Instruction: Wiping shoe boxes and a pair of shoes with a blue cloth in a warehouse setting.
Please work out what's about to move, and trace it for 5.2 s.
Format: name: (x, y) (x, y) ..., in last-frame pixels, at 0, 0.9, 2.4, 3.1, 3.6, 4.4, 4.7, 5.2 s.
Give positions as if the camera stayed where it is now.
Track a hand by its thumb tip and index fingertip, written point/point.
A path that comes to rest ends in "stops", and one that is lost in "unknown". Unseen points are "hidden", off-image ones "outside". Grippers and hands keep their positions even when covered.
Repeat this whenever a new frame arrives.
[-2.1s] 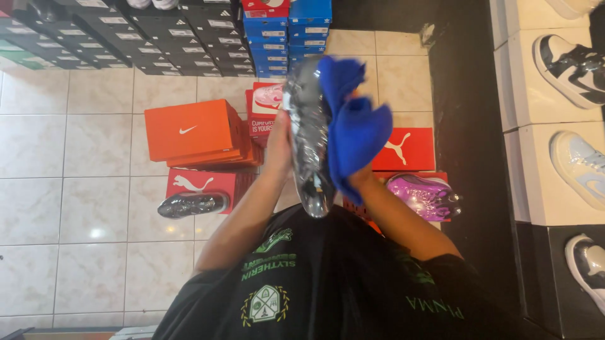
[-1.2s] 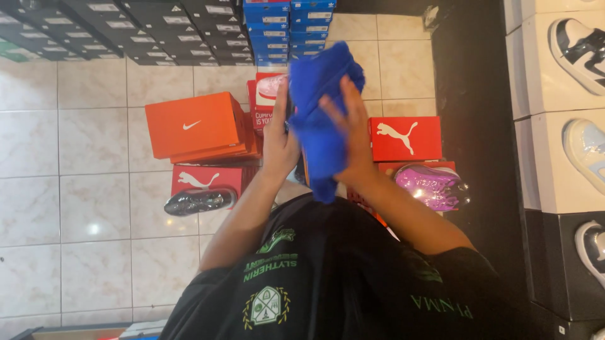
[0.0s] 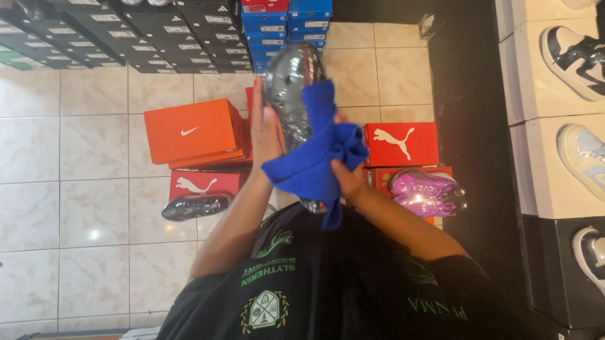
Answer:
plastic-wrapped black sneaker: (298, 123) (309, 131) (289, 115) (291, 110) (295, 86) (304, 101) (296, 111) (300, 127)
blue cloth: (320, 156) (314, 115) (308, 159) (315, 141) (332, 144) (352, 132) (320, 149) (320, 100)
left hand: (268, 102)/(262, 73) (294, 116)/(275, 84) (256, 109)/(243, 79) (266, 105)/(247, 76) (279, 113)/(250, 82) (289, 105)/(281, 73) (293, 119)/(281, 84) (298, 139)/(289, 100)
right hand: (334, 149)/(335, 127) (314, 140)/(320, 90) (322, 162)/(325, 120) (317, 158)/(321, 110) (324, 142)/(342, 102) (333, 140)/(344, 107) (315, 157)/(334, 107) (316, 145)/(310, 90)

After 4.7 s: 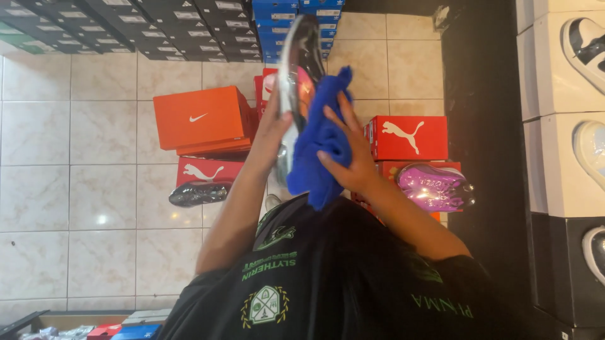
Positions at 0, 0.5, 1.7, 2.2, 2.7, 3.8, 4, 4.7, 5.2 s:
plastic-wrapped black sneaker: (298, 102) (302, 119) (289, 115) (298, 134) (310, 103) (288, 122) (292, 116) (312, 106) (318, 92)
blue cloth: (321, 142) (322, 90) (302, 118) (320, 112) (339, 114) (303, 133) (308, 122) (347, 125) (366, 118)
left hand: (295, 111)/(284, 75) (301, 131)/(292, 92) (276, 131)/(286, 96) (286, 128)/(286, 91) (288, 102)/(278, 66) (270, 112)/(288, 111) (269, 109)/(288, 110) (297, 103)/(304, 91) (300, 104)/(287, 74)
right hand: (317, 150)/(337, 99) (316, 137)/(312, 80) (310, 165)/(301, 107) (326, 120)/(330, 69) (347, 111)/(352, 97) (334, 196)/(299, 160) (324, 172)/(306, 137) (344, 130)/(350, 92) (349, 120)/(359, 107)

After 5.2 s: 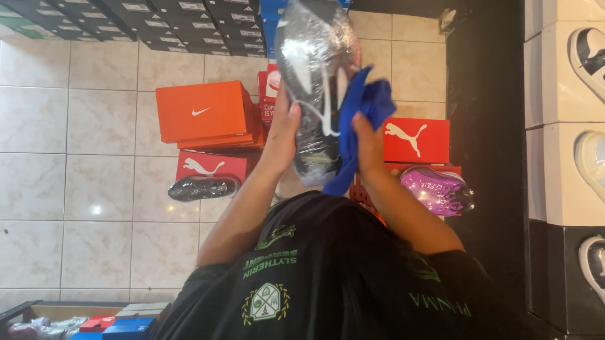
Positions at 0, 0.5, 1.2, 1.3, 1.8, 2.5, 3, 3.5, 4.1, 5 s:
plastic-wrapped black sneaker: (317, 90) (317, 111) (298, 91) (301, 91) (267, 80) (320, 112) (317, 126) (306, 139) (287, 124) (289, 123)
blue cloth: (364, 118) (361, 120) (319, 141) (325, 132) (337, 127) (338, 88) (343, 84) (325, 102) (314, 111) (317, 140)
left hand: (297, 101)/(285, 69) (296, 100)/(301, 86) (300, 111)/(273, 79) (304, 113)/(274, 80) (260, 84)/(243, 68) (331, 144)/(298, 98) (321, 147)/(303, 104) (287, 141)/(299, 118) (279, 130)/(305, 109) (268, 120)/(297, 100)
right hand: (347, 119)/(358, 106) (352, 108)/(346, 102) (319, 148)/(319, 124) (326, 138)/(325, 113) (321, 180)/(326, 150) (334, 94)/(338, 68) (345, 76)/(347, 45) (338, 100)/(340, 75) (307, 154)/(302, 127) (338, 194)/(311, 160)

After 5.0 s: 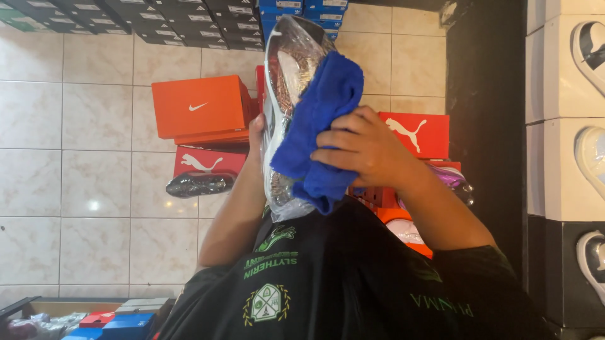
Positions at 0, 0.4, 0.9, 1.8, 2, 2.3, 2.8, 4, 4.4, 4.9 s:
plastic-wrapped black sneaker: (291, 113) (289, 102) (327, 104) (354, 139) (351, 122) (374, 100) (353, 108) (300, 74) (303, 121) (391, 164)
blue cloth: (321, 130) (347, 122) (341, 152) (402, 103) (406, 103) (393, 128) (385, 126) (362, 135) (354, 162) (415, 189)
left hand: (269, 109)/(300, 89) (267, 107)/(286, 82) (309, 134)/(309, 87) (348, 162)/(346, 110) (351, 153)/(346, 94) (355, 125)/(348, 67) (329, 113)/(330, 86) (301, 126)/(261, 92) (300, 142)/(296, 107) (377, 173)/(402, 156)
right hand: (342, 187)/(314, 151) (378, 166)/(354, 123) (352, 127)/(370, 83) (408, 91)/(413, 70) (408, 107)/(420, 90) (379, 108)/(387, 94) (365, 105)/(390, 61) (383, 125)/(350, 118) (369, 144)/(345, 134) (408, 210)/(390, 199)

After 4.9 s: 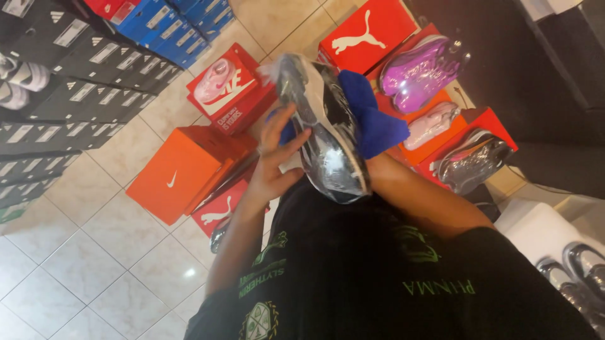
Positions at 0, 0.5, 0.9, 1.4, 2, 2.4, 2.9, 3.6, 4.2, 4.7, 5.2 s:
plastic-wrapped black sneaker: (321, 127) (374, 48) outside outside outside outside outside outside (344, 10) stops
blue cloth: (371, 118) (408, 58) outside outside (359, 9) (335, 4) (325, 27) (341, 11) (396, 28) (301, 79) (238, 155)
left hand: (305, 162)/(309, 131) (390, 52)/(372, 4) outside outside outside outside outside outside (344, 3)/outside (272, 102)/(269, 96) (214, 211)/(212, 211)
right hand: (378, 144)/(358, 145) (449, 104)/(429, 108) (449, 73)/(431, 79) outside outside/(352, 4) outside (325, 25)/(334, 17) (345, 7)/(340, 9) (406, 19)/(405, 22) (298, 70)/(302, 62) (228, 158)/(233, 147)

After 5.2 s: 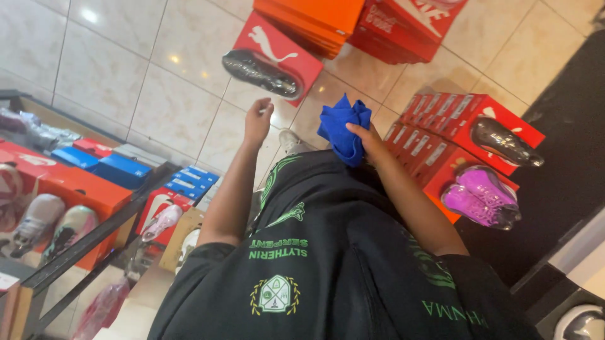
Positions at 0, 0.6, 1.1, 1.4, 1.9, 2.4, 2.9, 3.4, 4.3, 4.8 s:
blue cloth: (344, 127) (294, 108) (405, 118) (465, 75) (462, 67) (462, 62) (357, 67) (311, 67) outside outside
plastic-wrapped black sneaker: (261, 75) (249, 72) (361, 73) (439, 23) (444, 16) outside stops
red Puma shoe box: (274, 57) (274, 57) (274, 57) (274, 57) (274, 57) (274, 57) (274, 57) (283, 34) outside outside
left hand: (271, 105)/(269, 99) (212, 56)/(211, 57) (324, 66)/(315, 56) (403, 9)/(393, 1) (410, 13)/(398, 3) (419, 12)/outside (286, 16)/(287, 17) (264, 25)/(252, 16) outside outside
right hand: (339, 123)/(349, 112) (286, 92)/(295, 94) (404, 100)/(406, 118) (472, 61)/(468, 66) (475, 56)/(475, 55) (469, 54)/(479, 54) (357, 52)/(369, 50) (309, 47)/(329, 43) outside outside

